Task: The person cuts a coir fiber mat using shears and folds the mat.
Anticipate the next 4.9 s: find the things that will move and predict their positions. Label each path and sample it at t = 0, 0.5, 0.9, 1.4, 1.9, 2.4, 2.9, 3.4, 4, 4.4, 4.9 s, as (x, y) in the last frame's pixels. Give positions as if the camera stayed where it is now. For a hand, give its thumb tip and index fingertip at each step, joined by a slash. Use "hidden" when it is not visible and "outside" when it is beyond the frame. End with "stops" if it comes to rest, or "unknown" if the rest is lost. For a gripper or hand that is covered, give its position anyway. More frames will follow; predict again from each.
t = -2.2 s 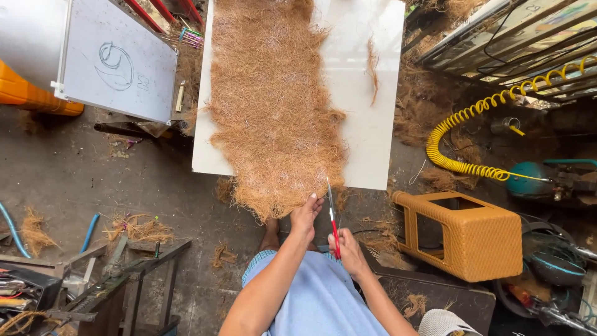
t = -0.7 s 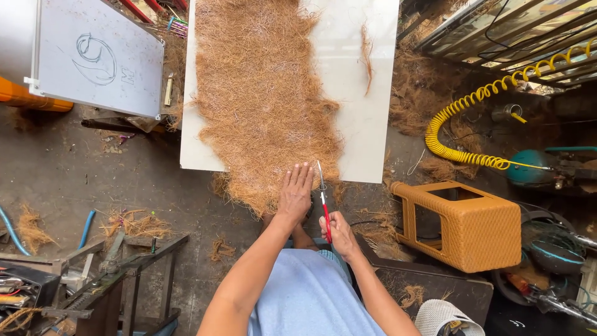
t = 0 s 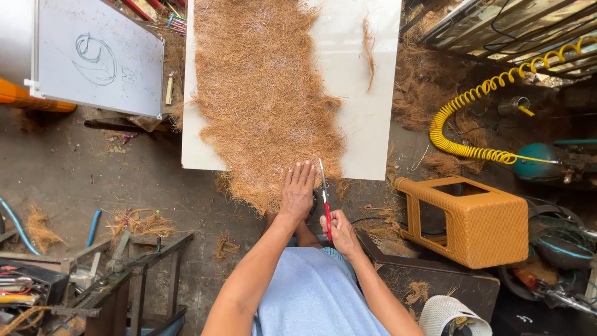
red-handled shears: (325, 197) (325, 199) (326, 195) (326, 198) (328, 193) (325, 197) (324, 194) (324, 195) (322, 185) (322, 185) (323, 178)
large brown coir fiber mat: (265, 93) (265, 91) (271, 91) (272, 91) (269, 98) (266, 105) (265, 106) (265, 103) stops
left hand: (307, 188)/(314, 169) (308, 189)/(314, 169) (309, 202)/(317, 179) (312, 206)/(318, 182) (314, 205)/(321, 187) (314, 204)/(319, 186) (311, 207)/(318, 191) (311, 206)/(318, 191) (310, 211)/(319, 198) (310, 211)/(319, 198) (296, 180)/(302, 168)
right hand: (321, 216)/(325, 221) (319, 220)/(326, 222) (320, 215)/(326, 217) (320, 218)/(327, 219) (321, 212)/(327, 216) (318, 214)/(325, 215) (316, 208)/(323, 211) (315, 211)/(323, 212) (319, 200)/(323, 201) (318, 202)/(324, 202) (321, 198)/(323, 197)

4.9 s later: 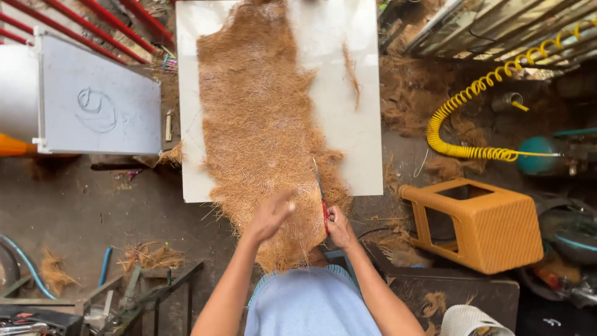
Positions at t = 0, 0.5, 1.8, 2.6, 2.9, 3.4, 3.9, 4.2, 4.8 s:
red-handled shears: (323, 198) (322, 201) (320, 190) (319, 189) (317, 187) (317, 185) (318, 183) (317, 180) (314, 163)
left hand: (294, 206)/(299, 193) (270, 165)/(252, 144) (270, 167)/(252, 145) (269, 167)/(252, 145) (269, 167)/(252, 146) (269, 168)/(252, 145) (294, 197)/(281, 168) (306, 246)/(312, 218) (307, 246)/(316, 226)
right hand: (323, 218)/(325, 216) (320, 217)/(324, 217) (318, 210)/(322, 209) (316, 211)/(322, 210) (315, 204)/(319, 203) (314, 203)/(319, 203) (317, 202)/(320, 198) (318, 200)/(318, 198) (312, 184)/(317, 185)

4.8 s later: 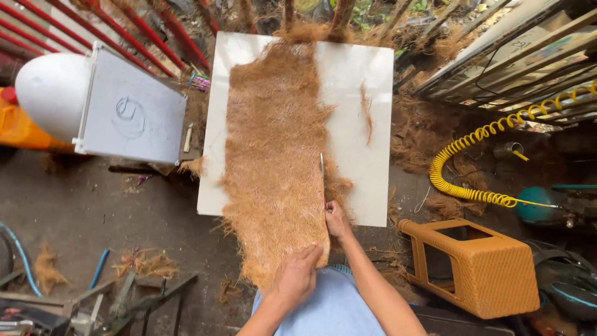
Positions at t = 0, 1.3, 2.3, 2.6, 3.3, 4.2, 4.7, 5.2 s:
red-handled shears: (324, 189) (320, 196) (322, 191) (320, 179) (320, 170) (319, 156) (318, 145) (318, 134)
large brown coir fiber mat: (276, 163) (274, 149) (273, 151) (274, 151) (271, 149) (272, 147) stops
left hand: (312, 269)/(322, 250) (275, 173)/(270, 150) stops
right hand: (320, 209)/(324, 211) (316, 214)/(321, 215) (315, 209)/(320, 209) (312, 197)/(317, 197) (313, 188)/(318, 189) (310, 168)/(317, 175) (309, 158)/(316, 164) (309, 147)/(315, 153)

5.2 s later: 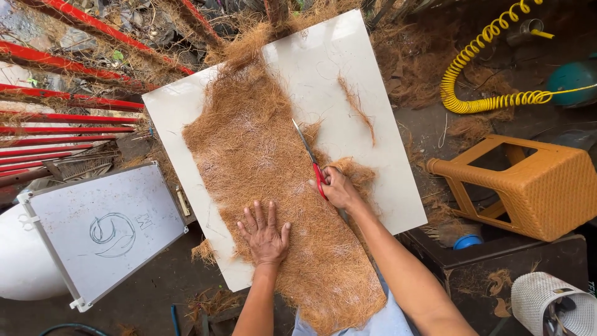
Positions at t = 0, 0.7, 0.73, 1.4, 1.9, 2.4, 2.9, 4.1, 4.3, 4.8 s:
red-handled shears: (314, 162) (311, 153) (309, 152) (307, 144) (299, 127) (321, 115) (383, 151) (412, 161) (430, 159) (400, 204)
large brown coir fiber mat: (270, 192) (270, 192) (270, 192) (268, 191) (269, 189) (270, 190) (283, 202) (284, 223) (281, 218) (282, 250)
narrow coir offcut strip: (359, 181) (359, 181) (359, 181) (359, 181) (359, 181) (359, 181) (373, 186) (374, 148) stops
left hand: (289, 223)/(273, 202) (289, 223)/(273, 202) (289, 223)/(273, 202) (289, 223)/(273, 202) (289, 223)/(273, 202) (289, 223)/(272, 200) (291, 225)/(274, 202) (311, 325)/(310, 312) (340, 302)/(325, 300) outside
right hand: (311, 185)/(320, 183) (307, 175)/(317, 174) (306, 172)/(316, 172) (304, 165)/(315, 164) (294, 148)/(306, 150) (313, 130)/(321, 135) (384, 179)/(386, 176) (411, 189)/(421, 183) (424, 191)/(435, 189) (414, 233)/(419, 221)

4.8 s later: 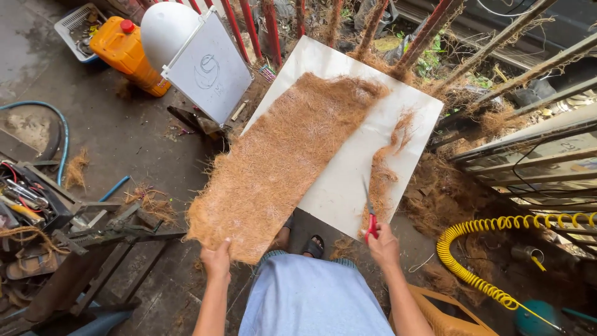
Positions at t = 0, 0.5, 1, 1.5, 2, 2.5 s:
red-handled shears: (370, 213) (348, 206) (356, 205) (352, 206) stops
large brown coir fiber mat: (282, 163) (280, 163) (273, 153) stops
left hand: (229, 240)/(214, 234) (217, 236)/(207, 232) (193, 213)/(183, 212) (187, 200)/(177, 197) (188, 196)/(174, 197) (205, 222)/(183, 229)
right hand: (365, 231)/(372, 230) (342, 222)/(352, 220) (343, 220)/(356, 221) (339, 221)/(351, 221) (343, 196)/(348, 197) (369, 159)/(374, 160)

